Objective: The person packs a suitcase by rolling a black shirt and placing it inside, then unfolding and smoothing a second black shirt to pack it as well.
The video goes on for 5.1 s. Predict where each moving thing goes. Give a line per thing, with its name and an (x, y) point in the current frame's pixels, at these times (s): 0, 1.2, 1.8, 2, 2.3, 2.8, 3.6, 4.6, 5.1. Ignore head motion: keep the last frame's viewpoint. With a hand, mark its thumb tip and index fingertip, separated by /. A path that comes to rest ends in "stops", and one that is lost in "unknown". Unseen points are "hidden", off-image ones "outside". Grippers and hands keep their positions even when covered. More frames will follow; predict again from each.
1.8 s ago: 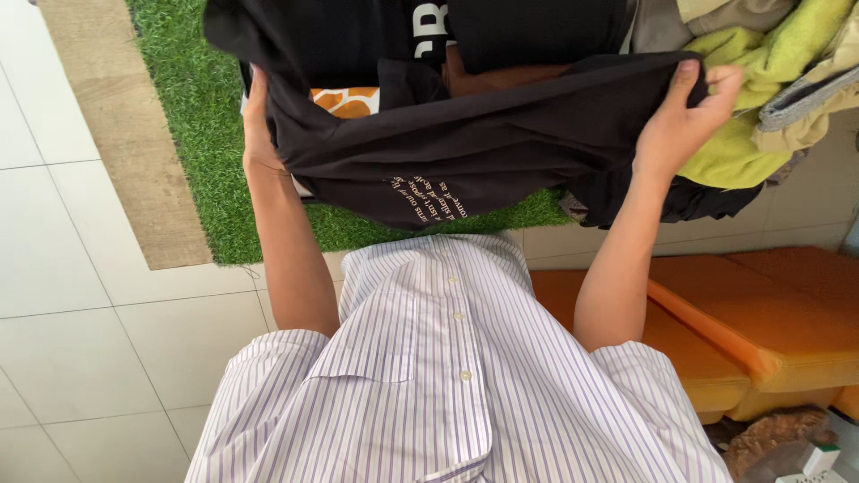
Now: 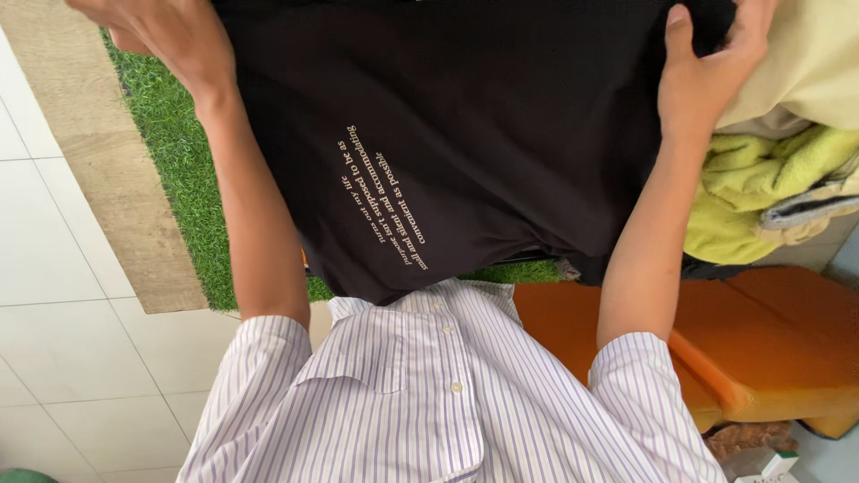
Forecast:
black T-shirt with cream text: (456, 134) (487, 242) (466, 275) (471, 304) (455, 273) (476, 283) (470, 285) (456, 296) (442, 272)
left hand: outside (468, 279)/(479, 265) (354, 342)/(375, 290) (326, 362)/(350, 294) (344, 337)/(332, 292) (367, 354)/(359, 323) (330, 319)/(343, 301) (254, 303)/(284, 294) (206, 264)/(235, 263)
right hand: (673, 18)/outside (706, 265)/(704, 245) (590, 324)/(596, 304) (617, 353)/(624, 315) (619, 301)/(638, 302) (488, 349)/(486, 339) (438, 369)/(421, 338) (406, 337)/(408, 320) (364, 349)/(362, 338)

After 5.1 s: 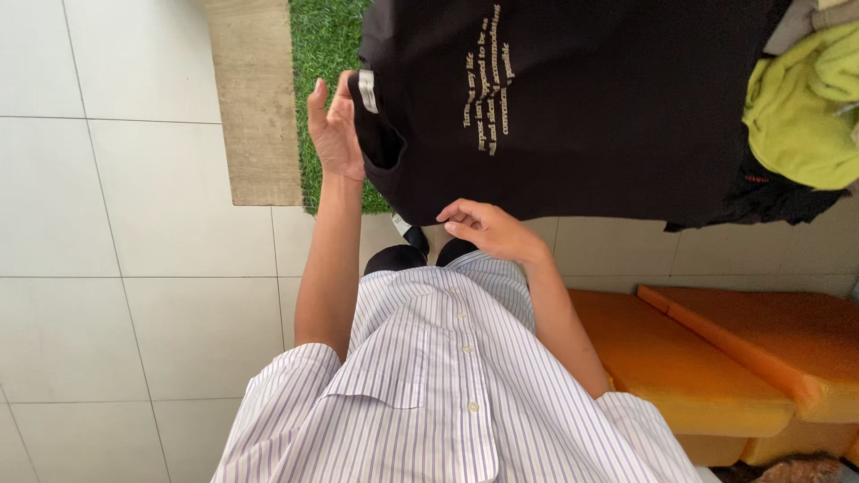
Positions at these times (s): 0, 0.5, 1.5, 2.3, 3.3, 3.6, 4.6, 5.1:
black T-shirt with cream text: (564, 97) (590, 34) (567, 46) (563, 25) (544, 28) (554, 37) (584, 65) (603, 85)
left hand: (324, 79)/(350, 86) (334, 25)/(341, 35) outside outside outside unknown
right hand: (449, 225)/(442, 221) outside outside outside outside unknown

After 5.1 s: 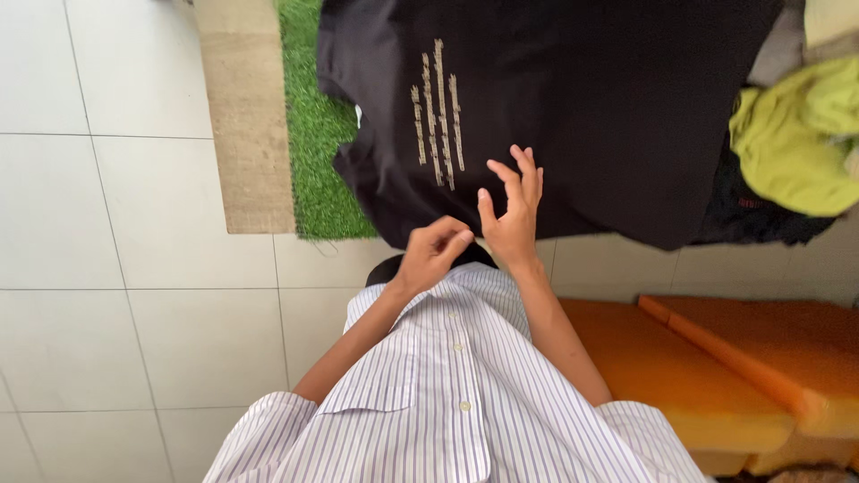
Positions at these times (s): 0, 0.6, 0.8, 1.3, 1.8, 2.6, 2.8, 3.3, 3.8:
black T-shirt with cream text: (550, 105) (531, 175) (520, 177) (514, 233) (508, 239) (485, 213) (486, 201) (491, 155) (475, 126)
left hand: (466, 232)/(467, 230) (500, 262)/(517, 276) (510, 277)/(520, 279) (425, 289)/(449, 266) (363, 309)/(371, 277) (333, 279)/(332, 251) (327, 261)/(331, 250) (307, 191)/(309, 199) (311, 109)/(308, 115)
right hand: (482, 193)/(490, 164) (572, 244)/(592, 245) (564, 252)/(570, 246) (602, 301)/(589, 282) (635, 299)/(622, 275) (650, 258)/(634, 241) (661, 238)/(644, 226) (689, 183)/(669, 185) (687, 131)/(672, 128)

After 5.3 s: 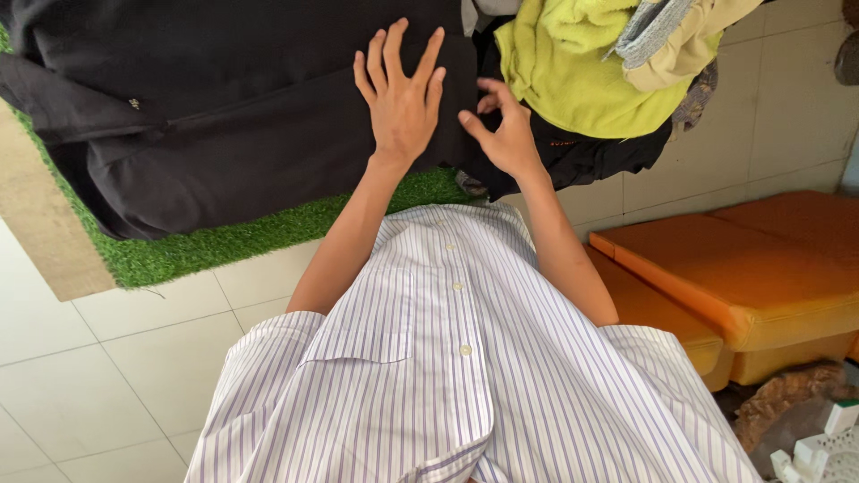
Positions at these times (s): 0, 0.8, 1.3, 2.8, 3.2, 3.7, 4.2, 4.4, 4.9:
black T-shirt with cream text: (262, 101) (270, 97) (277, 89) (237, 88) (273, 81) (258, 85) stops
left hand: (437, 69)/(436, 33) (431, 52)/(432, 23) (436, 51)/(425, 17) (365, 106)/(347, 58) (280, 121)/(264, 79) (208, 143)/(205, 131) (160, 193)/(135, 182) (155, 196)/(126, 192) (104, 201)/(121, 197)
right hand: (462, 117)/(477, 87) (475, 104)/(488, 88) (500, 60)/(495, 57) (449, 20)/(445, 37) (466, 23)/(466, 34) (293, 105)/(289, 82) (219, 149)/(206, 120) stops

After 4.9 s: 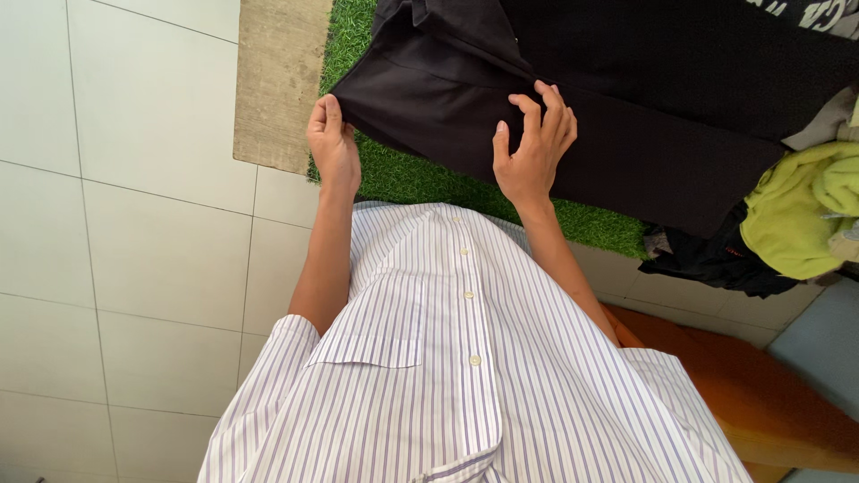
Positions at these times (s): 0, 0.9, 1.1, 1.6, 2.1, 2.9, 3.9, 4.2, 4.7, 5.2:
black T-shirt with cream text: (584, 94) (581, 90) (587, 91) (603, 84) (608, 83) (569, 81) (593, 79) (592, 79) (581, 81) (585, 80)
left hand: (328, 96)/(344, 100) (305, 77)/(325, 90) (365, 71)/(367, 78) (448, 54)/(447, 42) outside outside (419, 38)/(400, 20) (425, 91)/(418, 11) (406, 94)/outside (426, 44)/(410, 33)
right hand: (499, 125)/(513, 98) (501, 120)/(515, 93) (501, 108)/(518, 82) (500, 35)/(508, 5) outside outside (511, 94)/(507, 79) (503, 72)/(521, 69) (503, 103)/(525, 46) (512, 78)/(527, 43)

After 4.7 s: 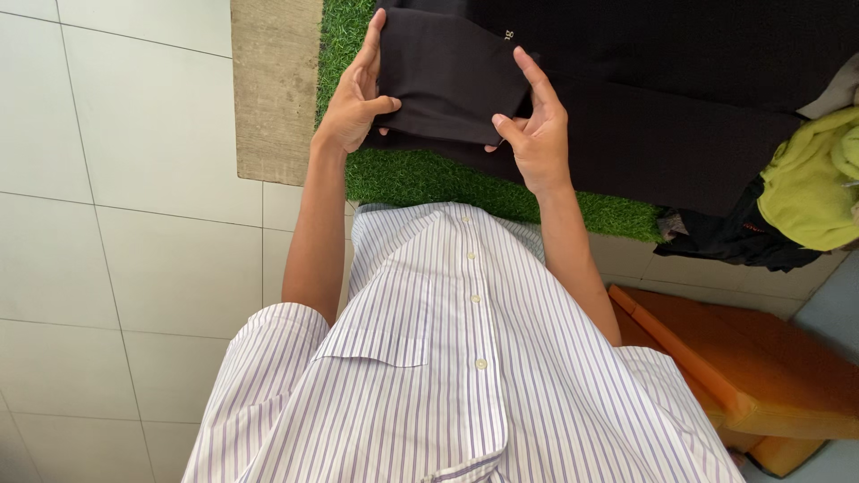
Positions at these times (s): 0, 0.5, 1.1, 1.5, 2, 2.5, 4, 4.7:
black T-shirt with cream text: (577, 87) (581, 85) (582, 88) (580, 88) (595, 82) (587, 92) (632, 76) (628, 99)
left hand: (393, 112)/(379, 13) (409, 57)/(392, 47) (407, 46)/(394, 12) (448, 91)/(442, 49) (445, 101)/(444, 55) (547, 148)/(563, 109) outside (639, 44)/(674, 26)
right hand: (494, 117)/(514, 56) (503, 89)/(517, 50) (506, 100)/(518, 65) (456, 109)/(485, 59) (475, 140)/(507, 86) (575, 165)/(605, 130) (806, 43)/(838, 5) (797, 102)/(819, 101)

